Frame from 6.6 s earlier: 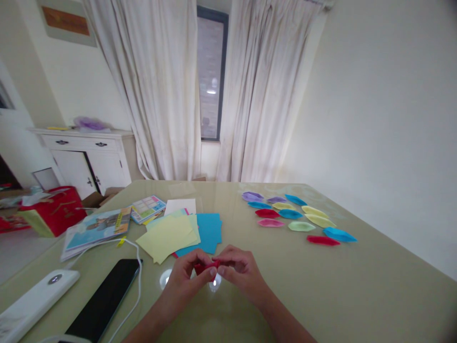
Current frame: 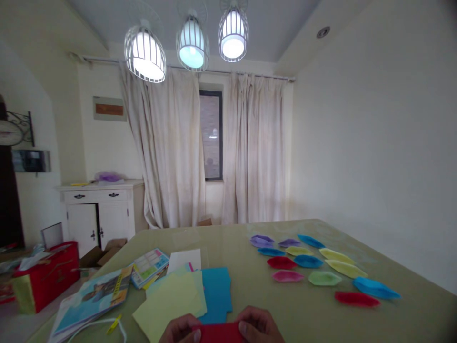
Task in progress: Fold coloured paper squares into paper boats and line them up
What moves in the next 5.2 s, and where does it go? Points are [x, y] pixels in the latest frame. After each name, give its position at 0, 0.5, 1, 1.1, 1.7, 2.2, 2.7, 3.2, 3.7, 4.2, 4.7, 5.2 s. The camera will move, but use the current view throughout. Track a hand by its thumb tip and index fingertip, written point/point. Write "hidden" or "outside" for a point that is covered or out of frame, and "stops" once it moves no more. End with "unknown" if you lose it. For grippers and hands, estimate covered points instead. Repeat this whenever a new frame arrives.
red paper boat: hidden hidden [221, 335] [222, 335] [221, 326] [223, 333] [220, 333] [221, 335] outside [227, 342] outside [279, 285]

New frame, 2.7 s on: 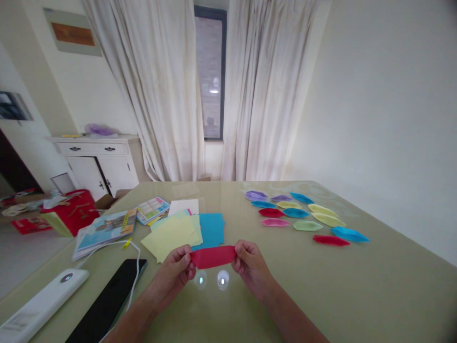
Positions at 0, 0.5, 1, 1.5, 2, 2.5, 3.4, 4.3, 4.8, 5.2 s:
red paper boat: [213, 256] [213, 258] [217, 264] [218, 262] [215, 267] [268, 227] [294, 232] stops
yellow paper square: [171, 235] [171, 235] [171, 235] [171, 235] [171, 235] [171, 235] [171, 235] [175, 239] [177, 238] [223, 257]
left hand: [192, 254]/[190, 260] [196, 249]/[193, 259] [198, 266]/[195, 273] [204, 256]/[208, 256] [200, 260]/[200, 265] [200, 253]/[202, 248] [195, 252]/[198, 250] [187, 247]/[189, 253] [185, 251]/[187, 255] [216, 272]/[219, 275]
right hand: [236, 243]/[235, 257] [231, 245]/[234, 258] [236, 247]/[234, 256] [229, 262]/[229, 256] [231, 251]/[232, 263] [280, 234]/[276, 238] [276, 249]/[268, 246] [234, 256]/[229, 248] [237, 262]/[231, 253] [233, 280]/[228, 273]

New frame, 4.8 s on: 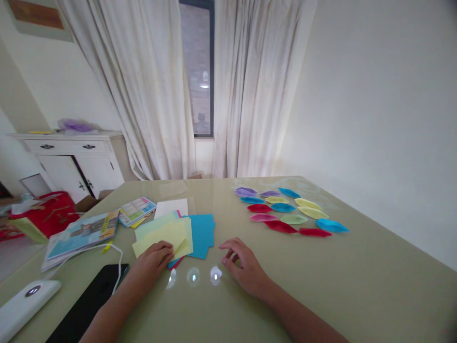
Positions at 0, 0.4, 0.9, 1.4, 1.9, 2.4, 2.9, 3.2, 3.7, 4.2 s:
yellow paper square: [160, 240] [207, 257] [208, 265] [215, 261] [210, 248] [209, 247] [208, 254] stops
left hand: [171, 252]/[173, 256] [203, 271]/[206, 273] [204, 290]/[207, 271] [205, 272]/[203, 279] [204, 269]/[206, 276] [208, 289]/[214, 274] [197, 311]/[213, 292] [199, 311]/[214, 292] [198, 305]/[209, 288] [198, 302]/[209, 287]
right hand: [224, 259]/[219, 251] [219, 278]/[215, 271] [235, 270]/[232, 272] [235, 263]/[237, 270] [230, 266]/[235, 273] [230, 268]/[240, 277] [229, 267]/[241, 280] [229, 267]/[240, 280] [230, 265]/[240, 278] [230, 266]/[239, 277]

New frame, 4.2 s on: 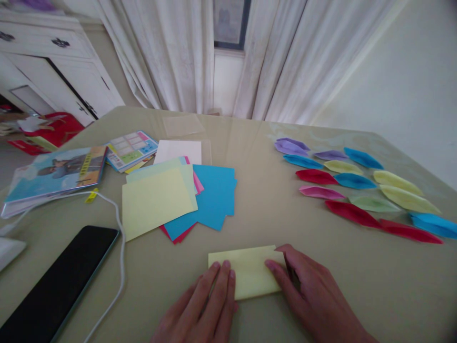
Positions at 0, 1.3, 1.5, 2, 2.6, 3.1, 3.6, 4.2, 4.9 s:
yellow paper square: [247, 273] [246, 273] [246, 273] [247, 273] [242, 266] [276, 280] [237, 285] [239, 253] [258, 317]
left hand: [219, 301]/[235, 280] [238, 314]/[240, 278] [236, 315]/[240, 278] unknown
right hand: [268, 260]/[277, 273] [273, 257]/[279, 273] [273, 255]/[279, 271] [280, 252]/[285, 263] [249, 314]/[240, 273] outside/[273, 281] [248, 284]/[242, 269] [270, 239]/[266, 211] [270, 302]/[250, 285]

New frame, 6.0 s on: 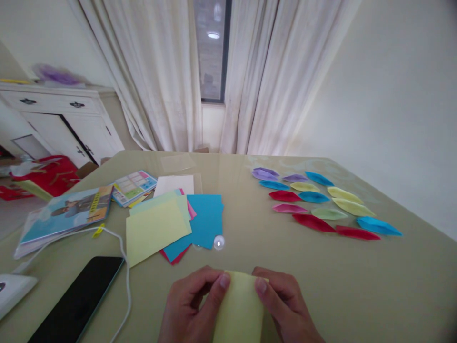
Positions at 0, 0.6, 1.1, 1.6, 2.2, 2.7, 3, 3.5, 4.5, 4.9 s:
yellow paper square: [240, 309] [240, 306] [244, 294] [239, 288] [233, 283] [220, 295] [207, 284] [217, 275] [232, 273] [233, 296]
left hand: [231, 274]/[232, 289] [230, 273]/[231, 281] [239, 278]/[236, 288] [235, 273]/[234, 279] [229, 268]/[225, 272] [234, 278]/[226, 279] [217, 260]/[210, 256] [188, 241]/[188, 232] [233, 267]/[237, 272] [228, 265]/[232, 279]
right hand: [255, 279]/[264, 317] [260, 270]/[259, 307] [261, 258]/[264, 294] [253, 264]/[248, 292] [242, 276]/[237, 307] [230, 308]/[252, 328] [230, 296]/[250, 323] [240, 276]/[238, 292] unknown

